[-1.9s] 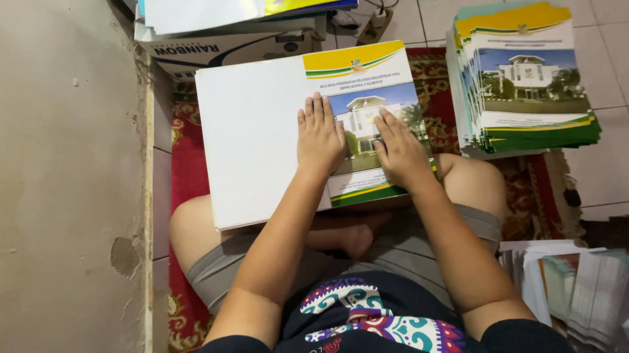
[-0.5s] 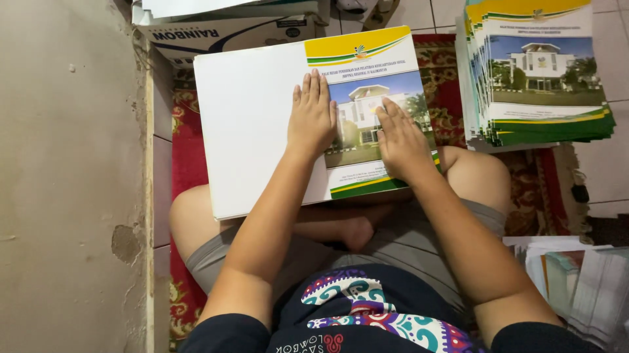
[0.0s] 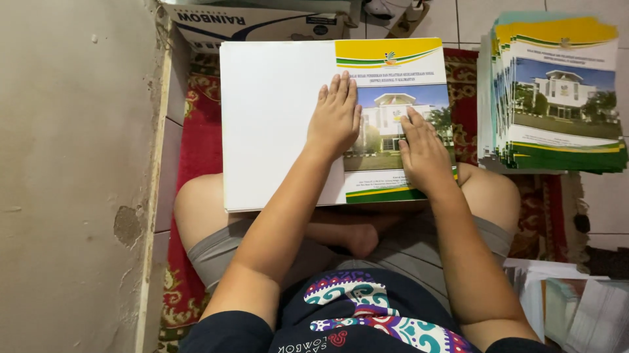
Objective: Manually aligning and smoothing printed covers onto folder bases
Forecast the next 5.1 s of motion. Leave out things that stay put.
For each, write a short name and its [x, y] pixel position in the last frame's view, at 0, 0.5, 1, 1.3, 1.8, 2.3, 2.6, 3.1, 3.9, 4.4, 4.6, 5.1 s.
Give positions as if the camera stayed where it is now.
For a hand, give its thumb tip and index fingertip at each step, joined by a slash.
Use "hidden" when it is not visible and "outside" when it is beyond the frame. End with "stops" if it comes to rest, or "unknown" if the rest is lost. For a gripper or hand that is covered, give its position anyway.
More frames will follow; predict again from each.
left hand: [361, 108]/[354, 82] [362, 111]/[353, 83] [357, 110]/[352, 83] [360, 109]/[353, 79] [366, 120]/[364, 89] [377, 167]/[371, 136] [366, 100]/[355, 74] [361, 101]/[360, 75] [359, 104]/[362, 78] [366, 55]/[358, 30] [361, 43]/[351, 18] [407, 208]/[407, 173]
right hand: [400, 142]/[402, 119] [398, 145]/[401, 120] [396, 132]/[415, 99] [466, 131]/[489, 105] [408, 146]/[416, 121] [409, 146]/[416, 121] [410, 145]/[418, 120] [413, 144]/[419, 118] [412, 145]/[418, 118] [414, 146]/[420, 118] [413, 144]/[420, 116] [409, 144]/[417, 118]

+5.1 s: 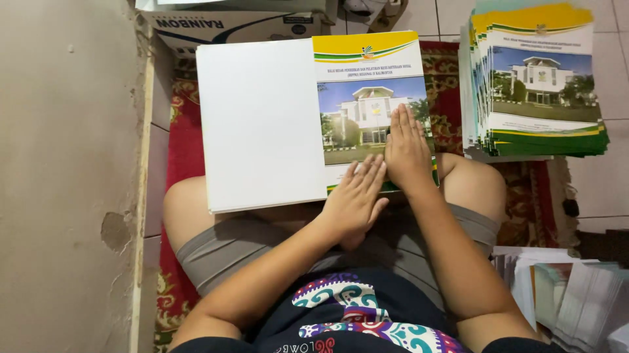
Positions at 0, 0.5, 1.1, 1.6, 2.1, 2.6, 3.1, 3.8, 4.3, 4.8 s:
left hand: [388, 200]/[385, 165] [334, 117]/[327, 90] [332, 112]/[328, 79] [330, 116]/[327, 89] [330, 116]/[324, 90] [327, 120]/[319, 89] [328, 117]/[322, 86] [349, 155]/[342, 126] [342, 170]/[332, 139] [339, 165]/[329, 134]
right hand: [389, 137]/[395, 111] [390, 139]/[395, 114] [345, 192]/[334, 173] [348, 162]/[354, 130] [348, 159]/[353, 129] [391, 33]/[404, 12] [366, 124]/[376, 96] [367, 125]/[377, 99] [423, 141]/[434, 135] [459, 123]/[408, 96]

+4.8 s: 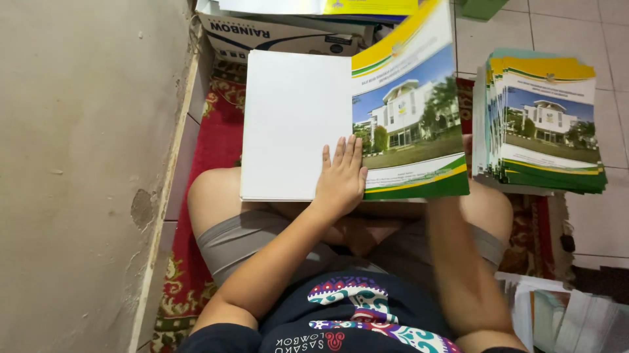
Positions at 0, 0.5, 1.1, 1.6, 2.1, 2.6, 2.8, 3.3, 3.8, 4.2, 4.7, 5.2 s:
printed folder cover with building photo and white inside: [408, 118] [349, 127] [349, 129] [348, 130] [350, 127] [350, 130] [348, 132] [349, 129] [352, 128] [349, 128] [351, 127] [347, 130]
left hand: [366, 170]/[360, 141] [284, 194]/[307, 155] [338, 108]/[341, 91] [337, 105]/[338, 85] [335, 103]/[339, 86] [335, 104]/[339, 84] [335, 100]/[335, 82] [331, 105]/[337, 86] [329, 106]/[335, 87] [331, 105]/[333, 87] [381, 172]/[377, 146] [369, 60]/[356, 34]
right hand: [487, 139]/[440, 113] [355, 158]/[346, 136] [351, 162]/[344, 142] [342, 90]/[345, 64] [343, 161]/[352, 134] [342, 85]/[354, 61] [342, 83]/[352, 58] [333, 177]/[339, 148] [364, 69]/[378, 51] [419, 128]/[440, 112] [418, 131]/[439, 114] [419, 128]/[442, 110]

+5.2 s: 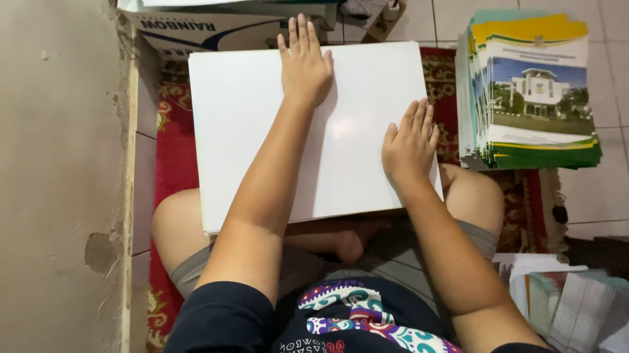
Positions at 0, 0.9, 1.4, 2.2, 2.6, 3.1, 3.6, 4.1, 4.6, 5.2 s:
printed folder cover with building photo and white inside: [541, 92] [541, 92] [541, 92] [541, 92] [541, 92] [541, 92] [542, 97] [454, 96] [370, 124] [374, 120]
left hand: [328, 51]/[309, 21] [352, 152]/[340, 136] [350, 145]/[340, 118] [348, 142]/[339, 118] [348, 141]/[339, 119] [348, 143]/[339, 120] [348, 142]/[337, 119] [342, 131]/[337, 116] [309, 139]/[311, 115] [325, 157]/[318, 114]
right hand: [393, 126]/[417, 102] [388, 129]/[411, 108] [442, 185]/[450, 176] [485, 148]/[504, 143] [485, 150]/[503, 145] [487, 149]/[504, 147] [495, 147]/[504, 147] [443, 161]/[446, 183] [415, 166]/[441, 147] [425, 153]/[432, 127]

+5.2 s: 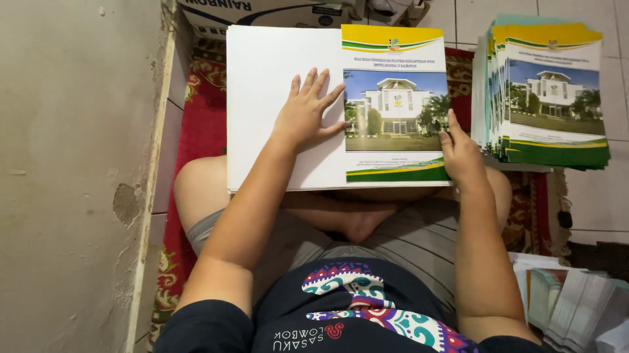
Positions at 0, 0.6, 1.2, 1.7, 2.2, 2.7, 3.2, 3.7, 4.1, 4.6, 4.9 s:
left hand: [349, 128]/[346, 87] [349, 129]/[345, 86] [350, 116]/[346, 91] [386, 156]/[381, 123] [369, 39]/[357, 12] [327, 37]/[319, 13] [345, 62]/[338, 34] [345, 82]/[349, 56] [356, 93]/[351, 59] [352, 91]/[346, 62] [358, 93]/[345, 65]
right hand: [442, 135]/[451, 111] [427, 135]/[441, 104] [380, 156]/[379, 126] [393, 137]/[408, 109] [394, 136]/[410, 107] [394, 137]/[410, 107] [394, 138]/[410, 106] [395, 140]/[412, 108] [394, 140]/[412, 109] [393, 137]/[409, 110] [370, 111]/[364, 84]

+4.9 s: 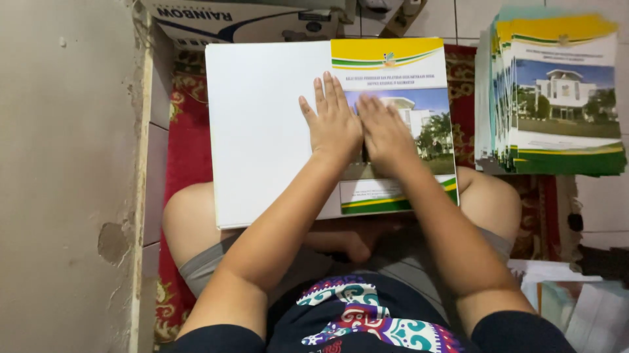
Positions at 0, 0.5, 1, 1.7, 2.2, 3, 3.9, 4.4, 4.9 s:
left hand: [351, 112]/[335, 82] [351, 110]/[336, 80] [365, 211]/[355, 177] [339, 132]/[336, 102] [352, 139]/[349, 109] [369, 165]/[365, 133] [316, 107]/[301, 80] [350, 144]/[347, 106] [348, 141]/[344, 105]
right hand: [364, 131]/[357, 101] [420, 119]/[442, 93] [404, 147]/[430, 118] [405, 143]/[429, 117] [403, 145]/[429, 117] [401, 149]/[426, 117] [405, 147]/[432, 118] [429, 149]/[459, 127] [470, 153]/[458, 133]

